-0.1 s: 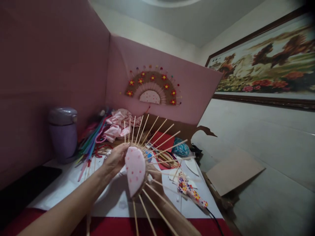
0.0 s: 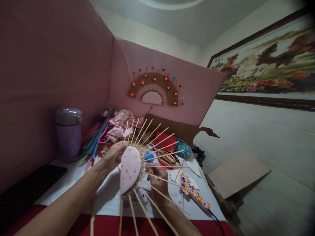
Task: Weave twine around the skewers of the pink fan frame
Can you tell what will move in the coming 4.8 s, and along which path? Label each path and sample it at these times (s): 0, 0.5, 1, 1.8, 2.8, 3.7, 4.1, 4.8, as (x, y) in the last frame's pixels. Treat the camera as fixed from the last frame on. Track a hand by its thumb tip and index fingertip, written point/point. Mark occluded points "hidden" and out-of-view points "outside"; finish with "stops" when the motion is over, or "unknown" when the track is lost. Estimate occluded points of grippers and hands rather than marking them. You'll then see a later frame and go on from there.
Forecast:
pink fan frame with skewers: (131, 168) (129, 189) (134, 191) (130, 182) (124, 184) (123, 175) (126, 179) (123, 181)
strand of jute twine: (147, 167) (152, 166) (159, 167) (152, 166) (170, 158) (156, 170) (147, 179) (158, 168)
left hand: (131, 144)/(129, 146) (145, 156)/(140, 161) (152, 171)/(155, 161) (144, 163)/(143, 157) (140, 167)/(139, 158) (134, 154)/(133, 150) (137, 156)/(139, 144) (140, 161)/(140, 158)
right hand: (146, 165)/(143, 166) (148, 166)/(146, 166) (153, 164)/(153, 163) (150, 167)/(148, 166) (176, 154)/(177, 157) (158, 176)/(161, 179) (146, 198)/(150, 198) unknown

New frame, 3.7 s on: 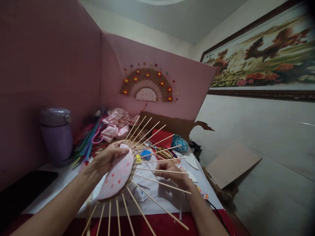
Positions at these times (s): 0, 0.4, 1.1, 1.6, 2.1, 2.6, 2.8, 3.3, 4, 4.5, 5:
pink fan frame with skewers: (119, 174) (122, 178) (119, 180) (117, 175) (115, 175) (113, 171) (112, 172) (110, 171) (117, 176) (117, 173) (117, 160)
strand of jute twine: (154, 167) (144, 177) (155, 165) (161, 158) (163, 156) (162, 157) (162, 158) (161, 160) (138, 184) (138, 182) (141, 172)
left hand: (130, 152)/(128, 148) (133, 153)/(135, 142) (136, 158)/(136, 156) (132, 155)/(132, 151) (132, 156)/(133, 150) (126, 150)/(124, 148) (126, 150)/(124, 148) (126, 151)/(124, 147) (128, 152)/(130, 147) (126, 149)/(125, 146) (120, 145)/(120, 143)
right hand: (155, 173)/(159, 175) (145, 195)/(148, 195) unknown

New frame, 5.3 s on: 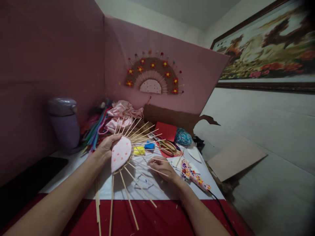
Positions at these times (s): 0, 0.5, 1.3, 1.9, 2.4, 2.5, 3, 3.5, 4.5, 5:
pink fan frame with skewers: (122, 153) (125, 157) (127, 159) stops
strand of jute twine: (146, 161) (149, 160) (153, 159) (153, 153) stops
left hand: (125, 137)/(122, 136) (128, 139)/(126, 133) (152, 159)/(152, 162) (148, 153)/(149, 156) (150, 155)/(151, 157) (150, 155)/(152, 156) (150, 154)/(151, 156) (149, 156)/(152, 157) (152, 154)/(154, 155) (151, 156)/(152, 157)
right hand: (147, 164)/(149, 166) (152, 162)/(154, 165) (155, 161)/(155, 165) (158, 154)/(156, 153) (155, 157)/(155, 158) (155, 157)/(155, 157) (154, 156)/(154, 158) (154, 158)/(154, 161) (157, 157)/(155, 158) (155, 157)/(155, 160)

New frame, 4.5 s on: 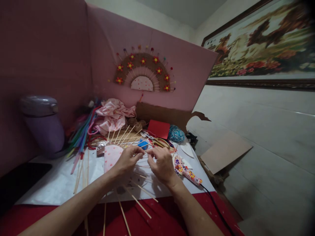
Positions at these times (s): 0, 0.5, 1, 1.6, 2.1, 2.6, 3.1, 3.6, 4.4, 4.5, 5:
pink fan frame with skewers: (115, 161) (115, 161) (115, 161) (115, 161) (115, 161) (115, 161) (115, 161) (117, 168) (116, 152) (115, 145) (126, 138)
strand of jute twine: (146, 152) (145, 153) (147, 153) (151, 154) (145, 153) (147, 154) (146, 156) (142, 158) (141, 152) (141, 152) (134, 158)
left hand: (144, 153)/(146, 154) (143, 155)/(145, 156) (144, 154)/(146, 156) (144, 153)/(145, 154) (144, 153)/(144, 156) (145, 154)/(146, 157) (144, 156)/(146, 158) (114, 154)/(108, 147) (115, 146)/(115, 144) (115, 140)/(114, 138) (124, 135)/(122, 132)
right hand: (149, 156)/(147, 157) (147, 156)/(147, 159) (154, 152)/(153, 155) (160, 149)/(160, 157) (148, 156)/(146, 156) (152, 156)/(149, 158) (149, 158)/(148, 161) (149, 157)/(149, 161) (151, 155)/(151, 158) (151, 155)/(151, 158) (139, 169)/(136, 170)

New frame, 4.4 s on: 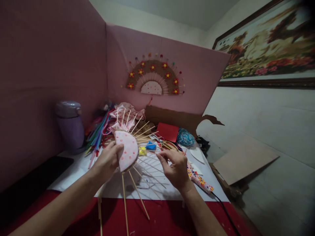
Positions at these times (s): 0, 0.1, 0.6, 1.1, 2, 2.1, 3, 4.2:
pink fan frame with skewers: (127, 150) (127, 144) (136, 139) (133, 147) (122, 142) stops
strand of jute twine: (150, 152) (150, 152) (143, 158) (147, 160) (161, 151) (162, 154) (156, 150) (158, 150)
left hand: (126, 146)/(126, 143) (126, 140)/(125, 138) (134, 136)/(132, 133) (136, 148)/(139, 146) (126, 144)/(132, 140) (125, 145)/(131, 140) (126, 142)/(130, 140) (125, 142)/(129, 138)
right hand: (159, 156)/(159, 159) (159, 156)/(159, 159) (148, 168)/(145, 169) (153, 169)/(149, 168) (184, 151)/(176, 157) (183, 151)/(177, 157) (170, 157)/(171, 160) (174, 155)/(173, 158)

